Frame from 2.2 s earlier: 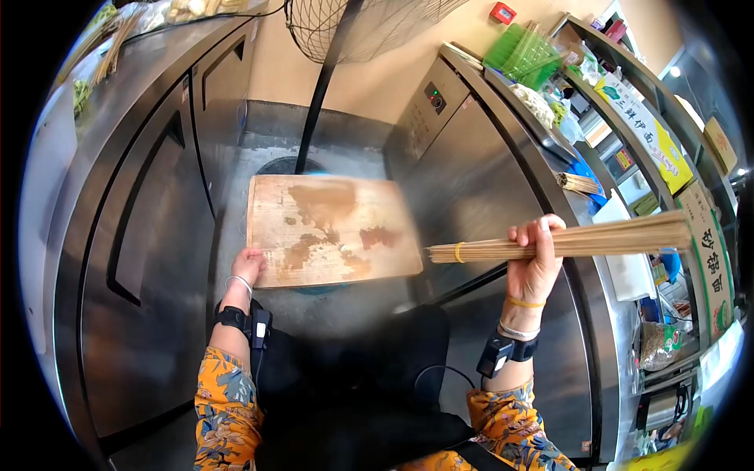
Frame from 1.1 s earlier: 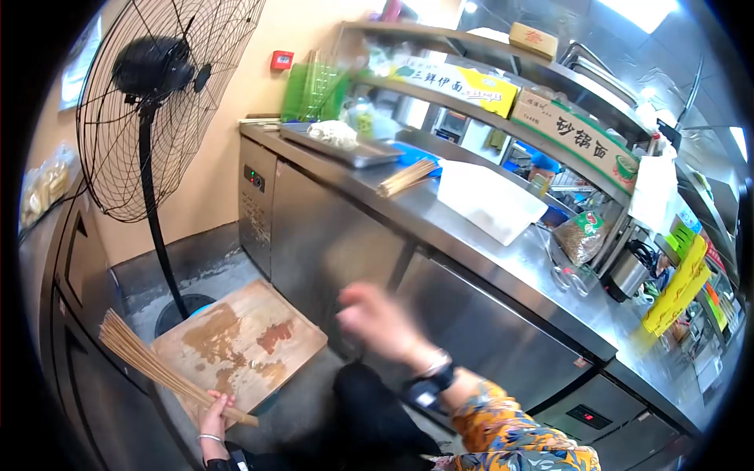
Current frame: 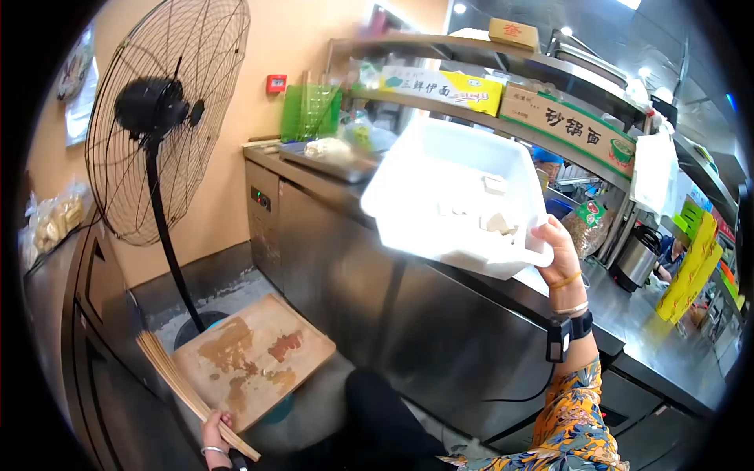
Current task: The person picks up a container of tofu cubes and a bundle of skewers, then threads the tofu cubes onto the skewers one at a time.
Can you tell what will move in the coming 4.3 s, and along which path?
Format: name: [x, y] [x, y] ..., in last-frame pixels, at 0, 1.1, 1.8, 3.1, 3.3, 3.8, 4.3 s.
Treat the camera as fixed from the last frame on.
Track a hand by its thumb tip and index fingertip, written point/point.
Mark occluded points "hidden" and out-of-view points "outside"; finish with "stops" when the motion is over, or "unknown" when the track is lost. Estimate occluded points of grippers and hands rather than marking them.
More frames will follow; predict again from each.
bundle of bamboo skewers: [192, 400] [177, 417] [172, 406] [282, 392] [310, 382] [296, 362] [305, 352]
white plastic tofu tub: [457, 198] [244, 358] [247, 365] [224, 366] stops
left hand: [218, 411]/[219, 415] [202, 428]/[200, 427] [202, 415]/[194, 409] [318, 421]/[316, 417] [276, 399]/[280, 400] [226, 399]/[222, 393] [225, 394]/[223, 393]
right hand: [537, 232]/[530, 217] [241, 429]/[239, 428] [312, 400]/[310, 396] [257, 363]/[253, 371] [279, 343]/[273, 352] [272, 336]/[268, 339] [282, 325]/[276, 329]

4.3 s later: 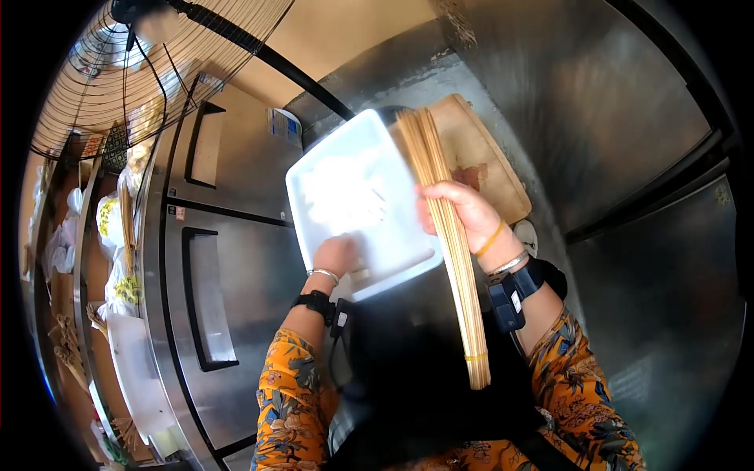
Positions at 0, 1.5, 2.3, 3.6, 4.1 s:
bundle of bamboo skewers: [454, 247] [427, 271] [422, 273] [427, 274] [426, 268]
left hand: [351, 249]/[349, 246] [307, 204]/[309, 199] [304, 202]/[305, 190] [326, 208]/[332, 202] [359, 242]/[347, 233]
right hand: [426, 187]/[415, 191] [391, 262]/[388, 252] [385, 269]/[383, 257] [394, 262]/[388, 249] [396, 251]/[390, 237]

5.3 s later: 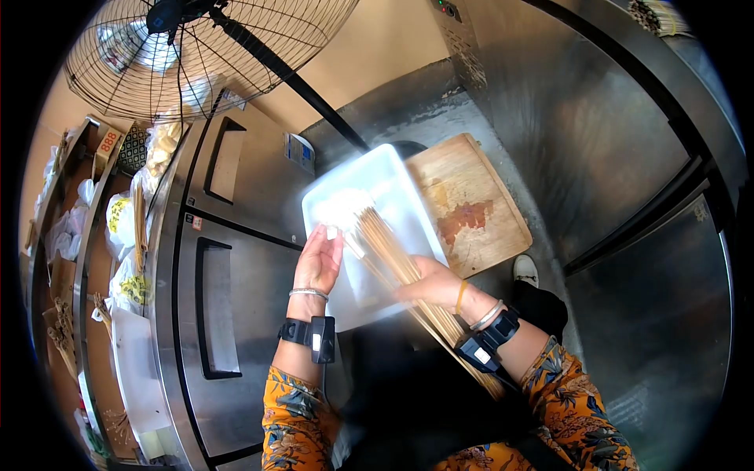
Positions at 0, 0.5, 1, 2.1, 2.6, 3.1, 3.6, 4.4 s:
white tofu cube: hidden hidden hidden hidden hidden [358, 268] [329, 231] [330, 221]
left hand: [319, 228]/[324, 222] [321, 227]/[326, 218] [329, 230]/[332, 218] [353, 237]/[355, 225] [374, 307]/[375, 296] [357, 279]/[358, 269] [320, 235]/[323, 221] [324, 220]/[327, 209]
right hand: [396, 293]/[390, 274] [394, 294]/[388, 275] [394, 295]/[387, 274] [401, 289]/[396, 272] [407, 278]/[402, 263] [405, 273]/[401, 263] [402, 286]/[399, 272] [398, 289]/[395, 277]

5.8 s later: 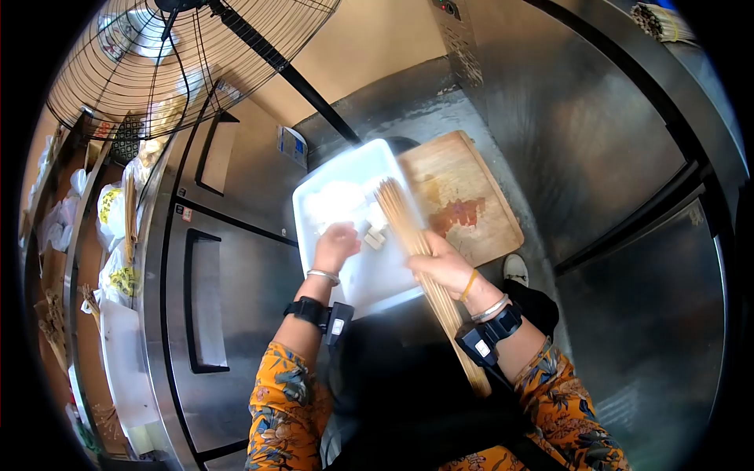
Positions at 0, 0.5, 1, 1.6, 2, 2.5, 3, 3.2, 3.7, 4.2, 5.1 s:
white tofu cube: hidden hidden hidden [333, 211] [334, 210] [335, 211] [343, 216] [350, 222] hidden hidden hidden
left hand: [355, 233]/[353, 226] [383, 247]/[366, 235] [370, 244]/[365, 234] [322, 206]/[326, 200] [326, 210]/[328, 196] [329, 208]/[331, 196] [337, 215]/[337, 201] [347, 222]/[346, 208] [345, 213]/[347, 208] [378, 234]/[364, 230] [329, 206]/[333, 201]
right hand: [406, 261]/[403, 243] [406, 260]/[403, 245] [401, 262]/[396, 247] [392, 276]/[389, 257] [392, 277]/[389, 258] [394, 276]/[390, 258] [393, 275]/[391, 257] [394, 274]/[392, 257] [402, 263]/[398, 244] [403, 258]/[398, 239] [391, 276]/[388, 257]

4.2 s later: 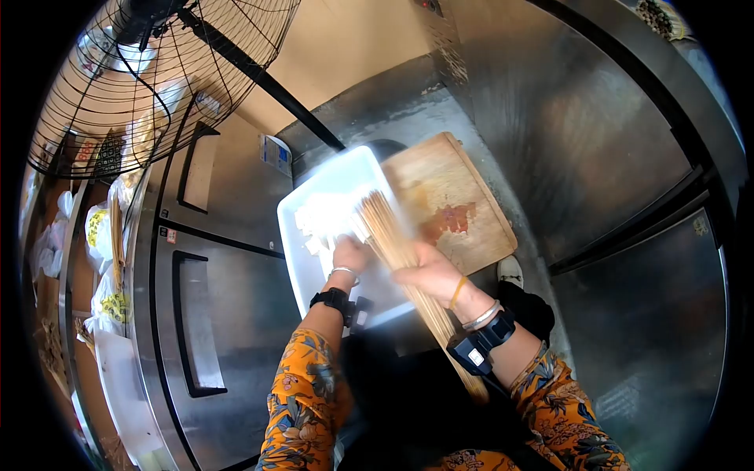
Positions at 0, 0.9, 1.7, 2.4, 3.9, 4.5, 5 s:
bundle of bamboo skewers: [422, 296] [413, 307] [413, 307] [413, 307] [416, 305] [413, 306] [411, 309]
white tofu cube: hidden [323, 235] [328, 233] [338, 244] hidden hidden hidden
left hand: [367, 245]/[352, 241] [313, 223]/[318, 216] [330, 226]/[329, 216] [330, 238]/[333, 228] [303, 222]/[307, 214] [316, 226]/[316, 210] [312, 230]/[312, 215]
right hand: [393, 275]/[387, 254] [382, 292]/[378, 272] [383, 291]/[380, 269] [383, 290]/[377, 270] [381, 287]/[376, 268] [380, 288]/[378, 270] [375, 292]/[372, 275]

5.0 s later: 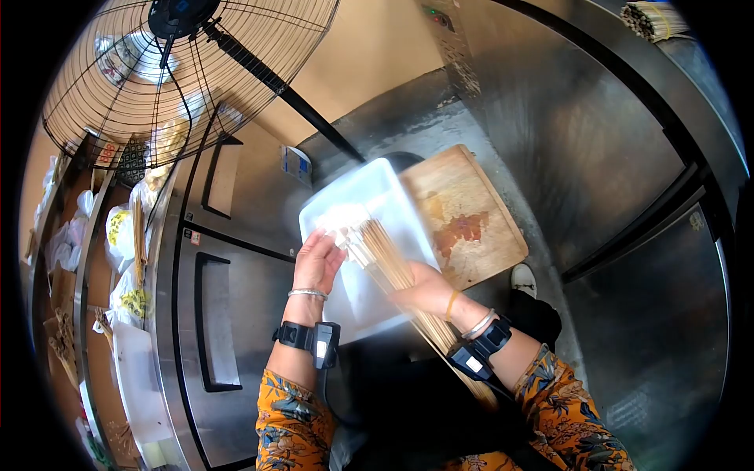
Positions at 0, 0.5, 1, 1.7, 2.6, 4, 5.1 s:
left hand: [331, 236]/[331, 222] [330, 238]/[332, 229] [332, 240]/[331, 227] [344, 247]/[339, 232] [355, 257]/[356, 251] [334, 235]/[337, 228] [338, 239]/[337, 231]
right hand: [389, 295]/[387, 280] [392, 297]/[386, 281] [391, 300]/[384, 284] [397, 291]/[391, 273] [400, 283]/[396, 268] [394, 295]/[388, 273] [393, 297]/[386, 276]

